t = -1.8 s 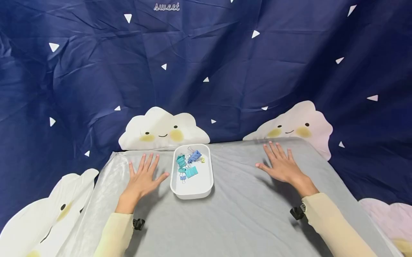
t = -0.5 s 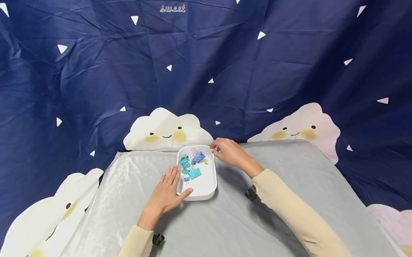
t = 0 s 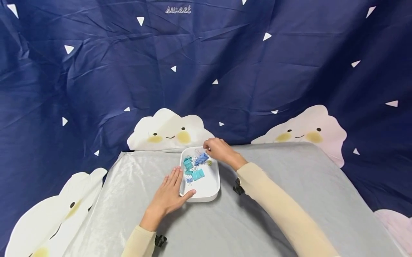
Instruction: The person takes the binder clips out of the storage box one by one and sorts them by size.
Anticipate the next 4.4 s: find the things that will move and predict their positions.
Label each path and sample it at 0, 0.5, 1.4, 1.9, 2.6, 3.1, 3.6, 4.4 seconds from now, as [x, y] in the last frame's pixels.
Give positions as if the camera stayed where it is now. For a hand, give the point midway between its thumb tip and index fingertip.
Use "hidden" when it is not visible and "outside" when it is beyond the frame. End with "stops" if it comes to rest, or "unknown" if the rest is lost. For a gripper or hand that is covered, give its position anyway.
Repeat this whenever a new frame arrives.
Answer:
large blue binder clip: [203, 158] [203, 158] [202, 160] [201, 157] [212, 151] [228, 149] [237, 151] [235, 159]
right hand: [210, 150] [207, 158] [208, 158] [208, 155] [220, 149] [236, 146] [245, 150] [243, 157]

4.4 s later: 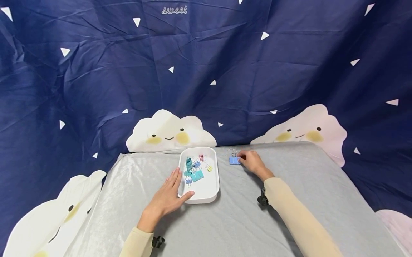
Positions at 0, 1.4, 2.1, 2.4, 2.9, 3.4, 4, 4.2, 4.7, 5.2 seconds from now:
right hand: [242, 158] [229, 151] [206, 152] [197, 152] [192, 156] [193, 167] [197, 169] [196, 167] [195, 165] [197, 161]

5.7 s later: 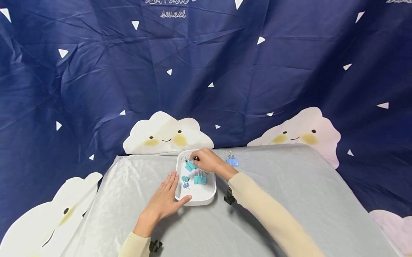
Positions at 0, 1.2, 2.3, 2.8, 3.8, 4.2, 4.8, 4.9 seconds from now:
large teal binder clip: [191, 166] [208, 161] [243, 155] [253, 155] [257, 159] stops
right hand: [196, 161] [214, 157] [250, 152] [260, 151] [265, 155] stops

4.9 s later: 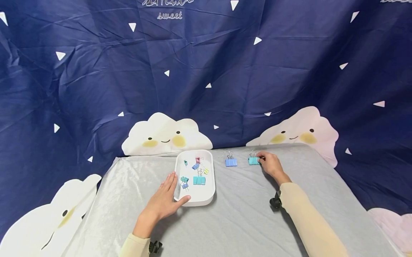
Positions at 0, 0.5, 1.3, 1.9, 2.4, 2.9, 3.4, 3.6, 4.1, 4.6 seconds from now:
right hand: [262, 157] [265, 155] [251, 150] [228, 147] [209, 152] [197, 162] [194, 173] [198, 176] [204, 180] [200, 178]

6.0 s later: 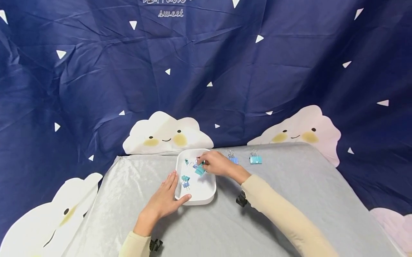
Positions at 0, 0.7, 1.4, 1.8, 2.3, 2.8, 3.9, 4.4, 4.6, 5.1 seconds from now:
large teal binder clip: [200, 169] [212, 161] [233, 157] [249, 154] [263, 153] [271, 154] [275, 159] stops
right hand: [205, 165] [219, 157] [240, 153] [256, 151] [272, 150] [280, 151] [283, 155] [283, 155] [284, 154] [274, 144]

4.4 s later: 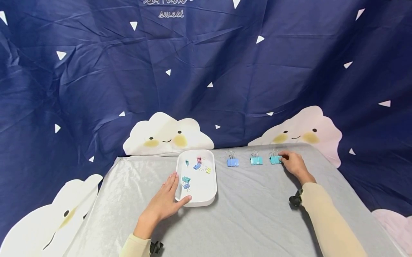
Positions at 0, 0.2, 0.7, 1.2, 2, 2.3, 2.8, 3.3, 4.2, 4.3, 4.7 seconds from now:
small teal binder clip: [186, 179] [186, 179] [186, 179] [186, 179] [186, 179] [186, 179] [185, 182] [188, 180] [190, 177] [190, 175] [192, 171]
right hand: [284, 156] [285, 155] [275, 144] [245, 143] [199, 162] [190, 171] [191, 186] [195, 183] [194, 174] [194, 173] [197, 168]

